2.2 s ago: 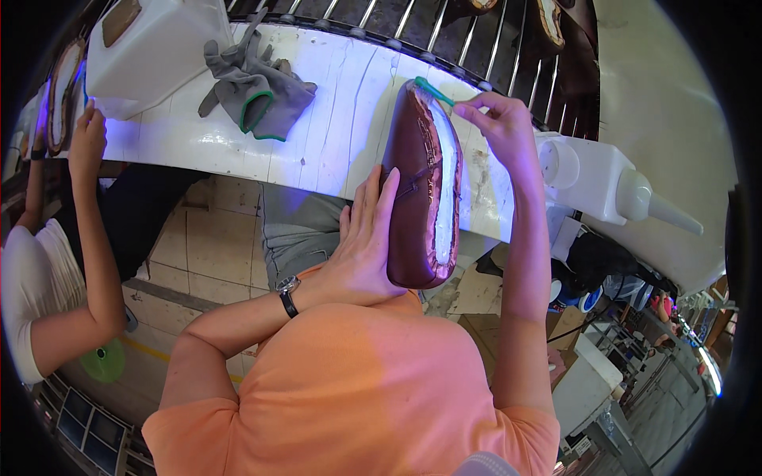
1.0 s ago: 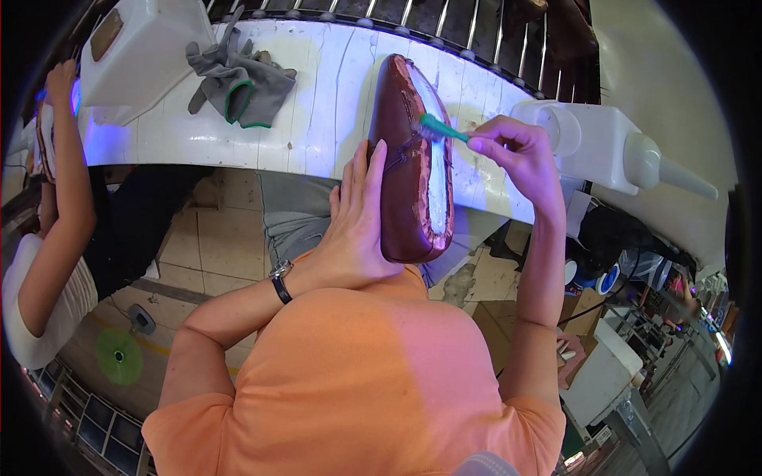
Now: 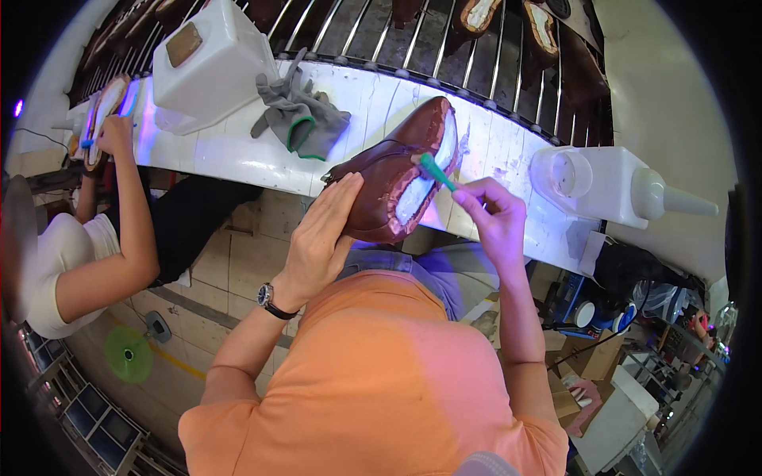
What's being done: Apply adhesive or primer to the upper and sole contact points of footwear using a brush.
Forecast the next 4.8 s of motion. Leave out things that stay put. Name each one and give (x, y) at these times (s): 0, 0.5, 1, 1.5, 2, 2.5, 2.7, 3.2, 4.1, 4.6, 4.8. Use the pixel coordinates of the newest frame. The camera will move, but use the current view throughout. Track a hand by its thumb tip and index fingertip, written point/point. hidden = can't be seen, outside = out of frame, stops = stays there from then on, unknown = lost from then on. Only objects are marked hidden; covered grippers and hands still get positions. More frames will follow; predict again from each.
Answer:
green brush: (442, 177) (467, 164) (496, 50) (501, 13) (534, 113) (525, 204) (531, 206) (560, 199) (559, 213) stops
brown leather ankle boot: (399, 176) (399, 128) (426, 49) (424, 36) (404, 64) (390, 171) (388, 169) (358, 74) (337, 89) (396, 99) (380, 23)
left hand: (349, 232)/(360, 178) (360, 148)/(398, 95) (398, 7)/outside outside (350, 47)/(391, 16) (330, 225)/(354, 192) (379, 155)/(388, 134) (372, 34)/(432, 58) (336, 36)/(404, 45) (292, 102)/(347, 108) (317, 129)/(345, 130)
right hand: (457, 195)/(460, 193) (467, 179)/(472, 167) (491, 65)/(498, 58) (500, 36)/(502, 34) (534, 130)/(530, 121) (522, 211)/(518, 209) (526, 214)/(520, 210) (548, 218)/(551, 211) (395, 233)/(454, 156) (437, 116)/(427, 99) (412, 4)/(402, 5)

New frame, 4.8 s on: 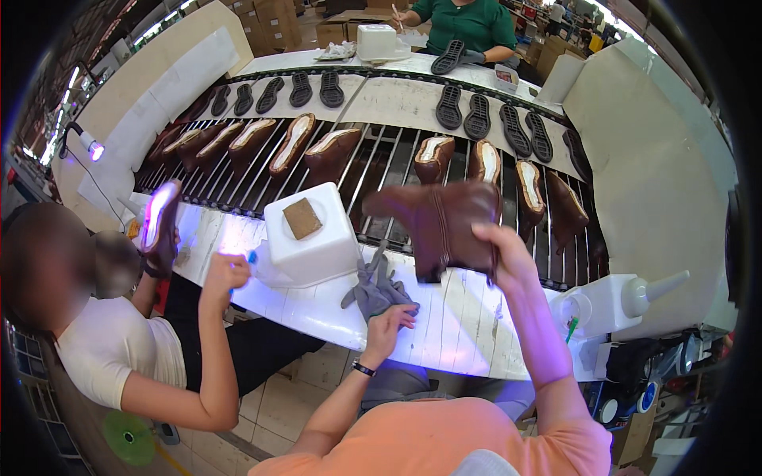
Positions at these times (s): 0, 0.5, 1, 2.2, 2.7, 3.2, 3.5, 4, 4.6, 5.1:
green brush: (570, 330) (570, 330) (570, 330) (574, 329) (570, 325) (572, 328) (519, 383) (529, 333) (530, 341) (518, 391)
brown leather ankle boot: (441, 224) (373, 155) stops
brown leather ankle boot: (485, 163) (485, 163) (482, 177) (481, 334) (488, 344) (500, 354) (500, 354) (501, 356) (505, 356) (509, 359)
left hand: (392, 306)/(409, 306) (404, 310)/(414, 311) (406, 313)/(414, 315) (489, 356)/(486, 316) (459, 329)/(481, 310) (473, 331)/(494, 325) (498, 367)/(484, 336) (499, 377)/(486, 352) (501, 362)/(500, 345) (511, 369)/(519, 331)
right hand: (473, 225)/(463, 220) (364, 211)/(379, 193) (458, 200)/(491, 196) (569, 346)/(572, 345) (574, 337)/(576, 335) (570, 333)/(567, 329) (526, 385)/(529, 374) (533, 347)/(534, 343) (538, 354)/(538, 350) (528, 396)/(531, 385)

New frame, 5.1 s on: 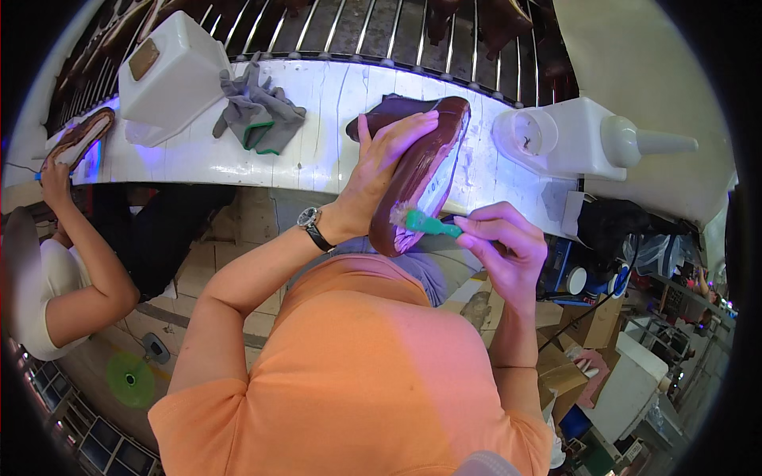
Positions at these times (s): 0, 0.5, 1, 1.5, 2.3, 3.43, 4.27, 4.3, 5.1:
green brush: (442, 227) (478, 173) (508, 78) (505, 86) (533, 152) (432, 164) (418, 102) (418, 103) (432, 234)
brown leather ankle boot: (419, 173) (432, 155) (455, 94) (454, 91) (382, 152) (395, 173) stops
left hand: (432, 193)/(431, 127) (411, 214)/(468, 131) (422, 116)/(463, 105) (420, 116)/(463, 102) (406, 108)/(378, 97) (397, 262)/(357, 164) unknown
right hand: (459, 238)/(462, 221) (501, 184)/(510, 164) (546, 94)/(549, 85) (548, 106)/(546, 90) (537, 171)/(541, 172) (445, 178)/(445, 170) (435, 108)/(437, 109) (435, 111)/(438, 111) (450, 226)/(449, 217)

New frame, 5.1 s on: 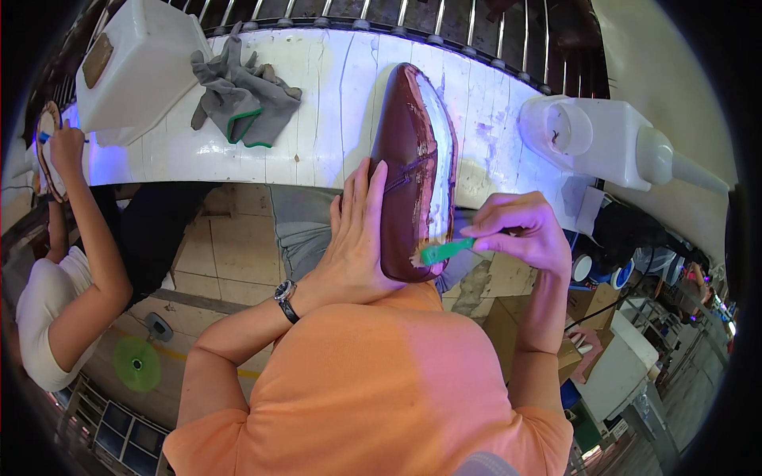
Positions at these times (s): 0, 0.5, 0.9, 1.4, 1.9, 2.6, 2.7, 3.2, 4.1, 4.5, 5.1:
green brush: (452, 248) (458, 238) (457, 165) (430, 230) (430, 122) (432, 64) (408, 68) (409, 71) (407, 45) (360, 8) (417, 28)
brown leather ankle boot: (413, 174) (410, 174) (403, 174) (374, 166) (334, 118) (372, 63) (369, 65) (359, 59) (355, 50) (353, 44) (357, 43)
left hand: (423, 274)/(381, 162) (414, 269)/(381, 159) (391, 267)/(382, 168) (333, 251)/(348, 182) (290, 179)/(259, 122) (323, 122)/(312, 67) (325, 122)/(313, 66) (325, 115)/(312, 55) (309, 99)/(303, 44) (303, 93)/(297, 38) (305, 91)/(296, 38)
right hand: (474, 241)/(473, 229) (480, 238)/(479, 226) (476, 184)/(476, 177) (449, 224)/(447, 210) (451, 149)/(448, 136) (448, 91)/(447, 82) (431, 88)/(430, 78) (433, 65)/(428, 56) (437, 27)/(427, 15) (404, 3)/outside (451, 19)/(445, 5)

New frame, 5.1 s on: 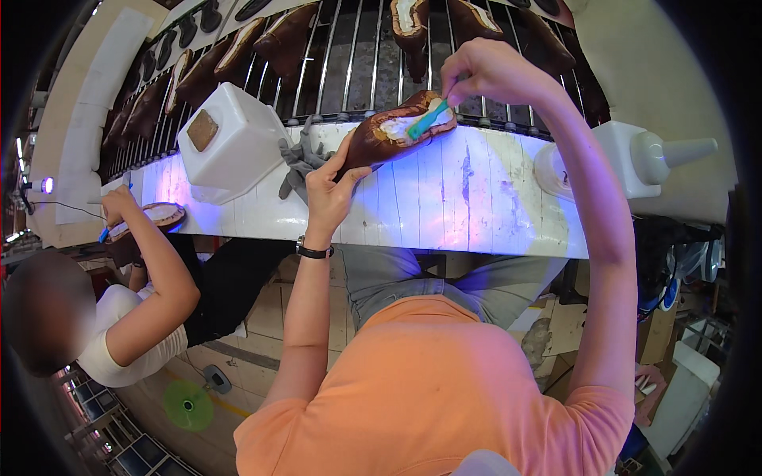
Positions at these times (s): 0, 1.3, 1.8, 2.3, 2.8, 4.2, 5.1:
green brush: (431, 117) (568, 183) (562, 200) (566, 181) (565, 187) (506, 156) (474, 264)
brown leather ankle boot: (395, 133) (311, 38) stops
brown leather ankle boot: (474, 23) (474, 23) (447, 20) (470, 162) (458, 164) (457, 212) (455, 227)
left hand: (364, 172)/(353, 133) (412, 14)/(372, 2) (452, 47)/(436, 40) (413, 192)/(422, 173) (469, 128)/(453, 124) (459, 236)/(440, 214) (463, 252)/(455, 201)
right hand: (451, 104)/(446, 95) (575, 197)/(575, 188) (568, 223)/(570, 210) (571, 196)/(577, 200) (570, 193)/(569, 197) (514, 173)/(517, 176) (491, 272)/(495, 261)

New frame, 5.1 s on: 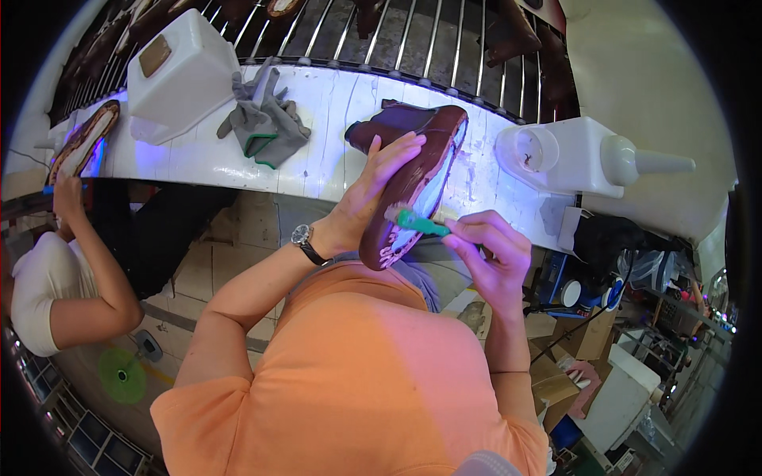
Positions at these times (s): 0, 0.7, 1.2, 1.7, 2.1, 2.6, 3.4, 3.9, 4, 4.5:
green brush: (430, 226) (500, 135) (539, 76) (517, 108) (494, 137) (533, 155) (534, 133) (428, 114) (436, 137) (430, 120)
brown leather ankle boot: (413, 181) (453, 137) (469, 105) (465, 99) (456, 98) (401, 140) (409, 133) (402, 176) (401, 175) (409, 176)
left hand: (417, 213)/(419, 151) (408, 189)/(469, 136) (428, 121)/(482, 91) (426, 113)/(478, 83) (422, 104)/(466, 72) (409, 81)/(400, 99) (395, 210)/(381, 118) (387, 263)/(362, 162) (388, 264)/(363, 163) (400, 268)/(381, 165)
right hand: (448, 238)/(455, 226) (522, 156)/(538, 140) (565, 102)/(572, 97) (552, 118)/(558, 107) (537, 138)/(540, 130) (536, 175)/(539, 181) (535, 146)/(529, 143) (446, 127)/(447, 133) (451, 150)/(453, 156) (446, 131)/(454, 137)

